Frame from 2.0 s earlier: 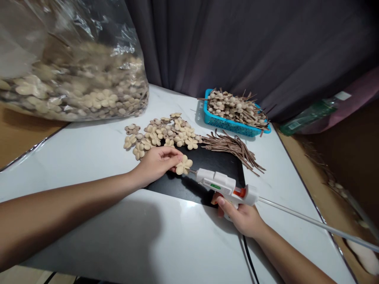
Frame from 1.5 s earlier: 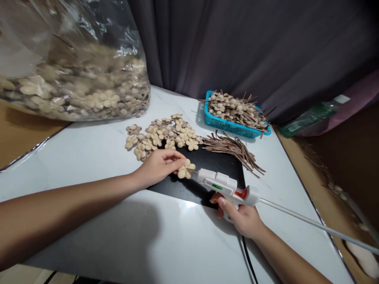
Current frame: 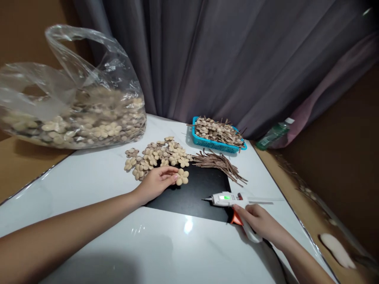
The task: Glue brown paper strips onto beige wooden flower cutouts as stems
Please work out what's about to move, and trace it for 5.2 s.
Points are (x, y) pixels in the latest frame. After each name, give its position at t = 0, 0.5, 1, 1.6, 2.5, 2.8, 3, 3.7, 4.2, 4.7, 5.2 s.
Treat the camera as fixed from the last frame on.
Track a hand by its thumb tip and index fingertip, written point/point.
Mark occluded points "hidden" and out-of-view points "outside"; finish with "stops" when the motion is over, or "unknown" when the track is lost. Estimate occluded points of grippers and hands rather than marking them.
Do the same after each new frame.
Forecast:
beige flower cutout: (182, 177) (182, 175) (182, 176) (181, 174) (199, 237) (199, 250) (194, 235) (184, 192) (190, 212) (193, 217) (193, 223)
brown paper strip: hidden hidden (226, 163) (218, 163) (200, 181) (209, 174) (208, 174) (199, 186) (193, 175) (185, 188) (193, 190)
left hand: (180, 177)/(180, 172) (182, 175)/(179, 171) (182, 175)/(180, 171) (178, 173)/(177, 171) (196, 231)/(194, 234) (198, 242)/(194, 247) (193, 225)/(194, 235) (182, 190)/(192, 185) (185, 206)/(185, 211) (186, 213)/(187, 216) (186, 219)/(189, 222)
right hand: (233, 205)/(250, 224) (221, 171)/(222, 170) (223, 160)/(225, 159) (219, 164)/(218, 154) (202, 175)/(200, 174) (209, 168)/(208, 166) (209, 168)/(208, 165) (199, 183)/(199, 179) (195, 185)/(190, 181) (187, 191)/(183, 188) (196, 179)/(195, 184)

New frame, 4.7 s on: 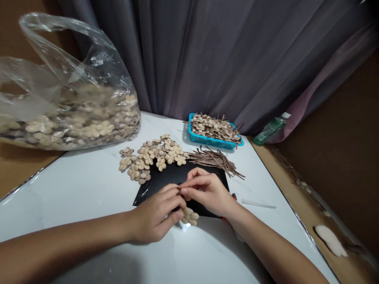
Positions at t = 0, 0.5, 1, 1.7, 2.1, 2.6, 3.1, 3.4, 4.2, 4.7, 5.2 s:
beige flower cutout: (189, 216) (189, 222) (188, 226) (189, 228) (189, 226) (189, 217) (189, 222) (189, 223) (186, 225) (180, 181) (179, 186)
brown paper strip: (181, 188) (189, 189) (193, 187) (193, 187) (191, 190) (189, 190) (189, 192) (190, 193) (193, 187) (209, 181) (173, 206)
left hand: (182, 213)/(183, 216) (182, 219)/(185, 222) (181, 222)/(187, 225) (181, 223)/(187, 226) (182, 221)/(186, 224) (182, 215)/(184, 218) (181, 219)/(182, 221) (181, 220)/(182, 221) (177, 223)/(182, 222) (176, 181)/(175, 184) (177, 184)/(173, 188)
right hand: (182, 191)/(178, 188) (191, 178)/(191, 183) (196, 175)/(198, 175) (195, 180)/(201, 170) (194, 183)/(199, 172) (195, 180)/(198, 171) (193, 181)/(194, 186) (194, 183)/(197, 184) (202, 173)/(204, 178) (226, 173)/(225, 175) (187, 202)/(181, 204)

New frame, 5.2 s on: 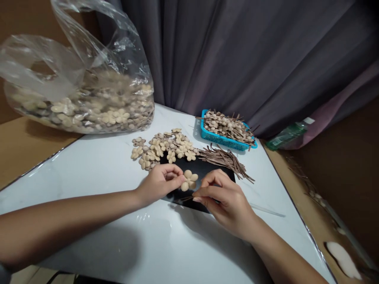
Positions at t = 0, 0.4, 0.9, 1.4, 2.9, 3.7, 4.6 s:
beige flower cutout: (189, 180) (189, 183) (189, 186) (190, 192) (196, 185) (191, 190) (192, 190)
brown paper strip: (184, 199) (182, 197) (183, 201) (184, 205) (191, 201) (188, 171) (190, 174)
left hand: (187, 178)/(183, 181) (187, 182)/(184, 184) (187, 184)/(184, 186) (186, 190)/(185, 192) (180, 186)/(188, 181) (190, 187)/(185, 192) (189, 188)/(187, 190)
right hand: (198, 197)/(192, 198) (196, 194)/(190, 195) (193, 193)/(191, 192) (190, 196)/(196, 181) (200, 186)/(197, 173) (196, 186)/(198, 174) (196, 187)/(201, 172)

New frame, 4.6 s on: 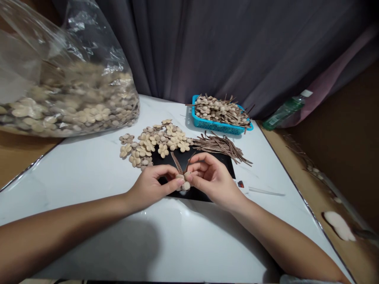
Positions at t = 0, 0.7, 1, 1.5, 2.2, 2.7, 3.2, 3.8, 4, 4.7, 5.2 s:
beige flower cutout: (185, 183) (184, 183) (184, 182) (184, 186) (183, 177) (184, 172) (181, 179) (182, 175) (183, 173) (181, 177) (185, 172)
brown paper strip: (181, 166) (182, 165) (182, 163) (182, 167) (182, 159) (180, 186) (174, 195) (176, 190) (175, 190) (175, 190) (182, 188)
left hand: (182, 181)/(180, 184) (183, 180)/(181, 179) (183, 178)/(180, 177) (185, 181)/(182, 181) (180, 173)/(178, 171) (174, 172)/(180, 161) (182, 178)/(176, 181) (179, 177)/(179, 174) (181, 176)/(179, 166) (182, 176)/(180, 173) (169, 158)/(179, 160)
right hand: (187, 180)/(192, 164) (186, 181)/(193, 161) (187, 176)/(193, 160) (185, 183)/(194, 163) (192, 171)/(198, 156) (195, 185)/(186, 187) (186, 191)/(187, 196) (189, 187)/(187, 191) (189, 185)/(186, 188) (187, 187)/(187, 192) (194, 179)/(192, 181)

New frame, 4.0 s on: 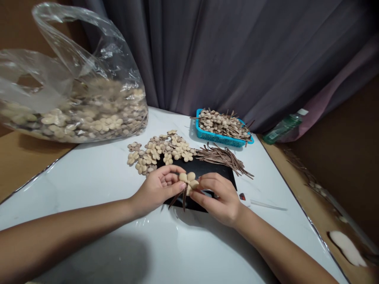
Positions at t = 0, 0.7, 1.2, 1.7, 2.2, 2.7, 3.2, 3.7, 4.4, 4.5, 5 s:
white hot glue gun: (240, 199) (240, 199) (240, 199) (240, 199) (240, 199) (240, 199) (243, 206) (248, 179) (220, 196) (218, 195) (214, 197)
beige flower cutout: (188, 182) (186, 186) (191, 181) (188, 188) (210, 152) (222, 128) hidden hidden hidden hidden hidden
brown paper strip: (181, 198) (180, 198) (188, 196) (185, 169) (212, 141) hidden hidden hidden hidden hidden hidden
left hand: (186, 185)/(184, 175) (188, 184)/(185, 182) (176, 167)/(185, 169) (186, 188)/(182, 193) (183, 186)/(183, 193) (181, 186)/(182, 189) (165, 166)/(172, 165) (178, 186)/(185, 187) (182, 171)/(180, 172) stops
right hand: (194, 194)/(192, 197) (192, 196)/(192, 201) (199, 188)/(198, 190) (192, 185)/(196, 176) (213, 147)/(220, 146) (221, 124)/(223, 127) (234, 219)/(252, 228) (227, 188)/(226, 183) (213, 206)/(208, 208) (211, 205)/(207, 209) (208, 205)/(208, 211)

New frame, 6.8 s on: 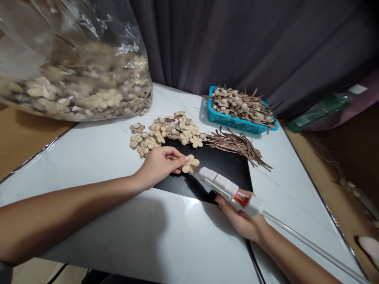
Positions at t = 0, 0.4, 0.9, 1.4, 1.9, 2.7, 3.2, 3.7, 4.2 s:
white hot glue gun: (229, 191) (229, 191) (229, 192) (230, 192) (231, 192) (229, 192) (230, 192) (226, 192) (244, 190)
beige flower cutout: (190, 164) (190, 162) (189, 159) (189, 158) (190, 163) (191, 165) (190, 163) (189, 162) (190, 153)
left hand: (191, 159)/(186, 161) (190, 156)/(185, 159) (189, 154)/(184, 156) (189, 152)/(184, 156) (190, 157)/(186, 158) (191, 159)/(188, 161) (189, 157)/(186, 160) (188, 155)/(186, 158) (188, 154)/(186, 149)

